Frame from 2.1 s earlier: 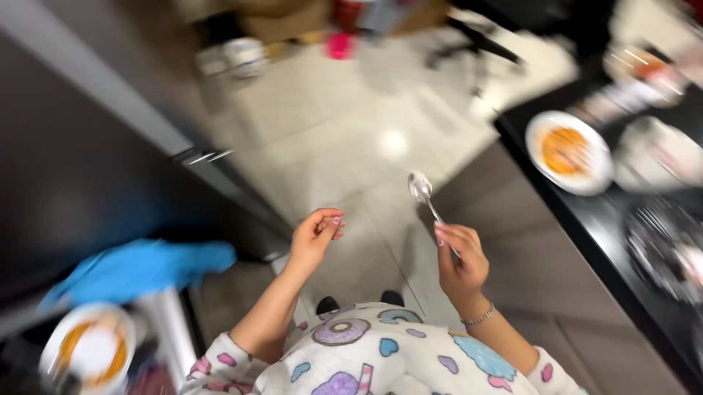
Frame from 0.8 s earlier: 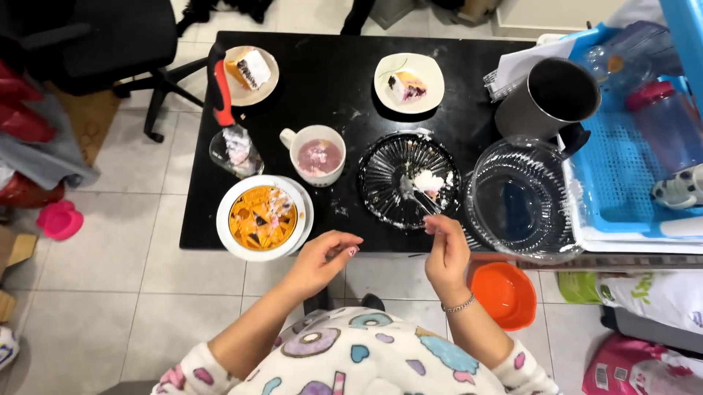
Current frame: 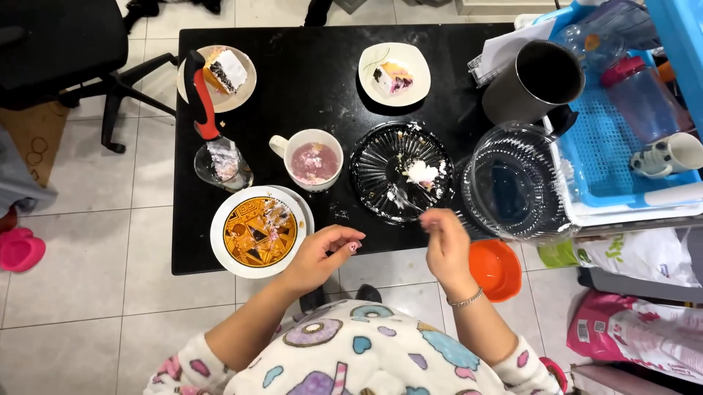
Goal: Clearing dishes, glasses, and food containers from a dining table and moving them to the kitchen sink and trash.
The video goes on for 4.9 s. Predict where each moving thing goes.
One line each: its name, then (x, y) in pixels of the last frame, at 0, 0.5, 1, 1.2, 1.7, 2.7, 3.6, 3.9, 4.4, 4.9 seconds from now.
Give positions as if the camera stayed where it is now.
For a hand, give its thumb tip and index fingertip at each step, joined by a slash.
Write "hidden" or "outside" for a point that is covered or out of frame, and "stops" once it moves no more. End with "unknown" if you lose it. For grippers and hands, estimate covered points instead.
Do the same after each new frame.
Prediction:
metal spoon: (411, 204) (407, 210) (311, 202) (220, 177) hidden hidden hidden hidden hidden hidden
clear plastic dome lid: (516, 182) (516, 182) (516, 182) (516, 182) (516, 182) (516, 182) (512, 206) (471, 147) (385, 174) (391, 172)
left hand: (354, 248)/(362, 238) (341, 255)/(348, 244) (278, 248)/(283, 237) (224, 252)/(230, 240) (253, 244)/(261, 231) (360, 225)/(358, 203) (357, 233)/(357, 217) (347, 230)/(347, 213) (344, 234)/(339, 210) (355, 218)/(341, 189)
right hand: (435, 220)/(425, 218) (431, 229)/(422, 228) (344, 218)/(348, 207) (256, 183)/(255, 172) (299, 198)/(290, 189) (436, 257)/(435, 248) (555, 251)/(561, 260) (533, 188)/(549, 185) (445, 174)/(450, 170) (452, 151)/(436, 152)

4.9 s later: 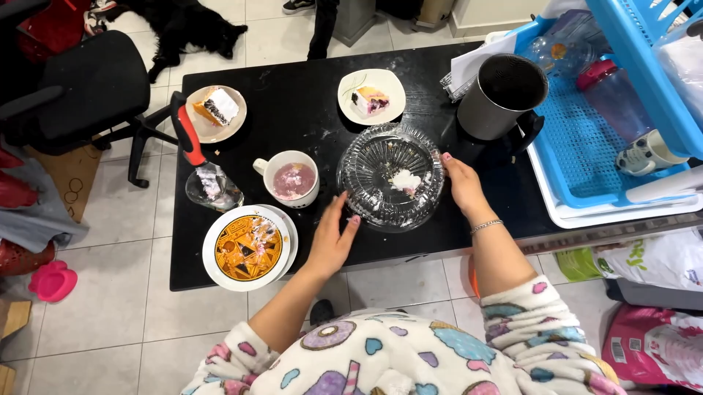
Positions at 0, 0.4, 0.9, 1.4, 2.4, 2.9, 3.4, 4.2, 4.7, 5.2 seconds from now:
clear plastic dome lid: (391, 177) (398, 173) (411, 194) (411, 203) (420, 199) (445, 219) (452, 227) (540, 347) outside outside
black plastic cake tray: (391, 180) (399, 175) (413, 193) (414, 202) (428, 196) (453, 222) (456, 230) (546, 365) outside outside
left hand: (356, 219)/(342, 192) (374, 181)/(350, 152) (384, 202)/(364, 167) (407, 217)/(394, 172) (393, 193)/(369, 163) (417, 213)/(400, 183) (416, 216)/(403, 188) (510, 322)/(507, 291) outside outside
right hand: (448, 154)/(435, 157) (437, 157)/(435, 142) (454, 185)/(454, 174) (445, 172)/(449, 171) (482, 200)/(487, 195) (505, 242)/(506, 239) (511, 260)/(502, 248) outside outside outside

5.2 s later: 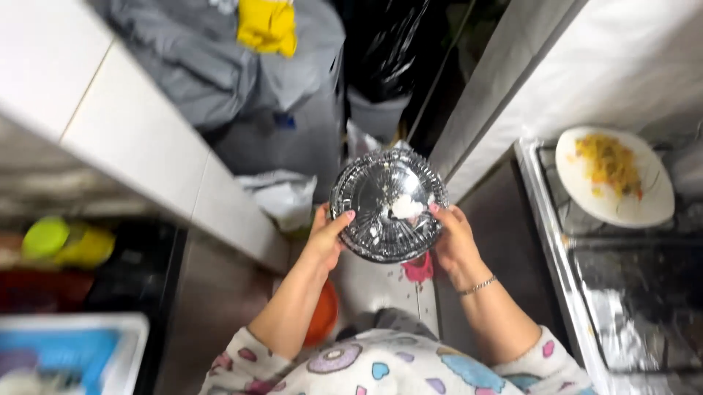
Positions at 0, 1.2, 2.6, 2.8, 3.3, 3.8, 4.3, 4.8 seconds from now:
clear plastic dome lid: (388, 204) (332, 10) hidden hidden hidden hidden hidden hidden
black plastic cake tray: (388, 207) (336, 12) hidden hidden hidden hidden hidden hidden
left hand: (350, 214)/(338, 202) (287, 84)/(288, 67) (296, 62)/(275, 25) (327, 89)/(332, 67) (447, 186)/(473, 172) (484, 334)/(523, 346) outside outside
right hand: (434, 205)/(433, 201) (340, 27)/(373, 22) (330, 103)/(330, 92) (348, 122)/(347, 112) (461, 219)/(469, 214) (468, 390)/outside outside outside

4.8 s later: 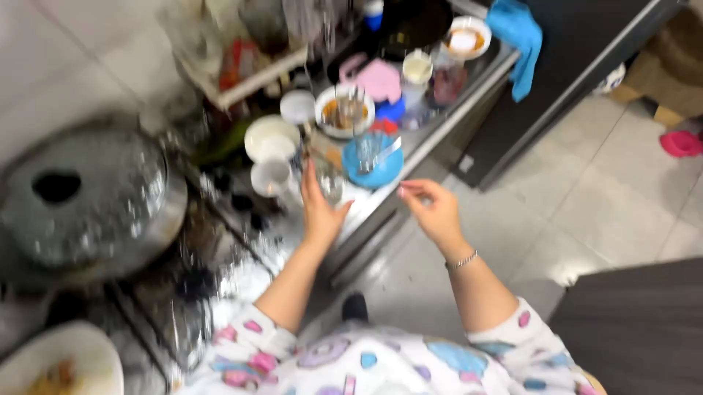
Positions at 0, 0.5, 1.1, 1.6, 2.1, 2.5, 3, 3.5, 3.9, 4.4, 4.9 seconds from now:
clear drinking glass: (328, 184) (347, 182) (364, 172) (326, 177) (332, 189) (350, 205) hidden hidden hidden hidden hidden
clear drinking glass: (369, 154) (382, 140) (379, 120) (367, 137) (382, 160) (382, 160) (382, 160) (382, 160) hidden hidden hidden
thin white stirring stick: hidden hidden hidden hidden (338, 124) (356, 124) (274, 240) outside outside outside hidden
left hand: (355, 201)/(312, 160) (364, 196)/(324, 162) (374, 200)/(363, 161) (344, 193)/(305, 158) (351, 203)/(304, 167) (356, 214)/(310, 184) (285, 326)/(222, 345) outside outside outside outside
right hand: (403, 196)/(406, 193) (363, 165)/(396, 111) (361, 160)/(363, 118) (354, 176)/(352, 136) (351, 127)/(351, 113) (369, 111)/(371, 104) (280, 201)/(275, 201) outside outside outside outside

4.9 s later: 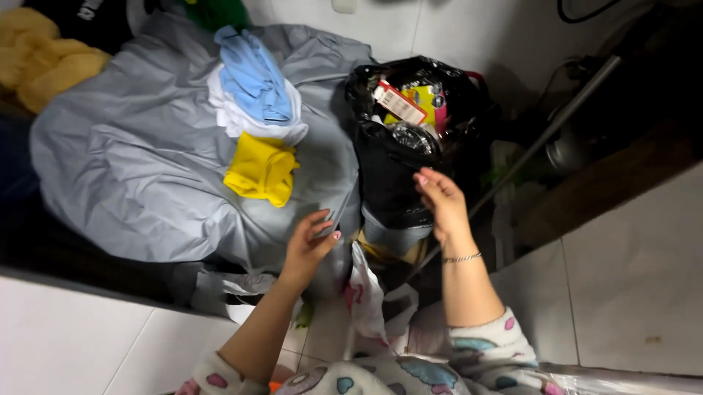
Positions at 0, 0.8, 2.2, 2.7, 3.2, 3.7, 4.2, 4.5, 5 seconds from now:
left hand: (335, 237)/(326, 212) (383, 237)/(380, 207) outside outside outside outside outside outside outside
right hand: (422, 179)/(424, 168) (430, 241)/(427, 229) outside outside outside outside outside outside outside

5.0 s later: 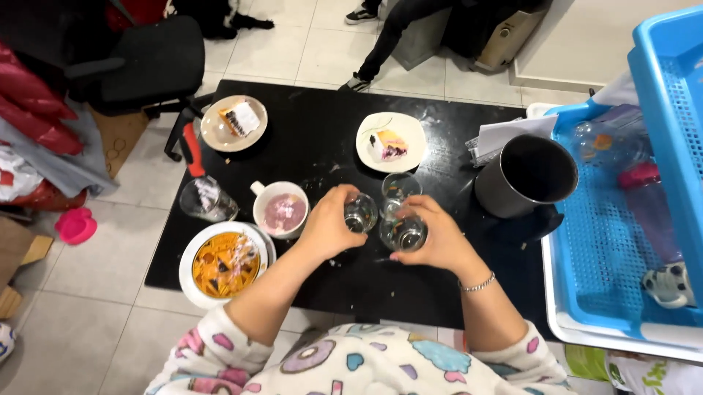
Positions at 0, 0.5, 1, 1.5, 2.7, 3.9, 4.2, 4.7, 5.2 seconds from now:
clear drinking glass: (359, 213) (358, 206) (357, 224) (357, 224) (388, 172) (408, 110) (400, 108) (400, 121) (400, 121)
clear drinking glass: (404, 232) (416, 234) (418, 228) (418, 228) (407, 191) (430, 139) (422, 141) (437, 154) (437, 154)
clear drinking glass: (400, 192) (388, 196) (388, 196) (388, 196) (410, 154) (443, 107) (437, 103) (434, 124) (434, 124)
white squarish plate with berry cake slice: (391, 142) (391, 142) (391, 142) (375, 150) (295, 148) stops
white mug with pink drink: (281, 210) (281, 210) (281, 210) (281, 210) (281, 210) (281, 210) (281, 210) (281, 210) (282, 245)
left hand: (365, 235)/(356, 190) (361, 234)/(352, 175) (349, 222)/(340, 178) (315, 221)/(303, 185) (378, 186)/(377, 148) (406, 127)/(405, 79) (380, 141)/(390, 106) (229, 240)/(228, 217) (219, 273)/(223, 254)
right hand: (395, 257)/(398, 216) (399, 262)/(408, 216) (432, 234)/(446, 188) (407, 158)/(405, 144) (405, 215)/(412, 158) (425, 158)/(439, 106) (414, 162)/(424, 105) (309, 255)/(311, 173) (289, 277)/(278, 206)

